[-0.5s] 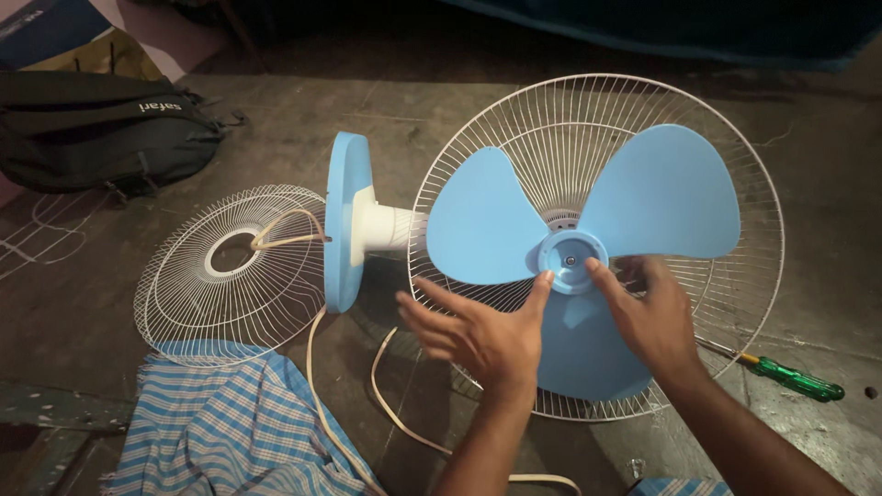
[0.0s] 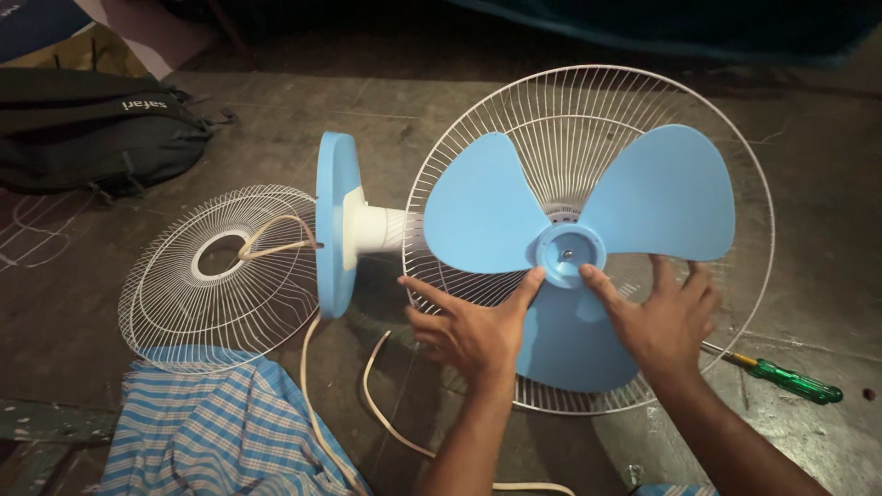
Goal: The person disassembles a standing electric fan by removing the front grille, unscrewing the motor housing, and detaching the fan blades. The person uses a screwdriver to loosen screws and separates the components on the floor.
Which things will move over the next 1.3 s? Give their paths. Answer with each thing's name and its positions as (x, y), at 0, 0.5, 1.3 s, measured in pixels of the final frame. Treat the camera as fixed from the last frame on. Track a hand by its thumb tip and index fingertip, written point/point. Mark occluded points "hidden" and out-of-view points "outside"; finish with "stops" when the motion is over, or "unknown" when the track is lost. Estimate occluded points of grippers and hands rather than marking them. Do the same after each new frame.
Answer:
left hand: (540, 276)/(396, 284) (470, 243)/(417, 264) (476, 348)/(484, 316)
right hand: (585, 279)/(651, 254) (626, 270)/(782, 202) (563, 283)/(573, 249)

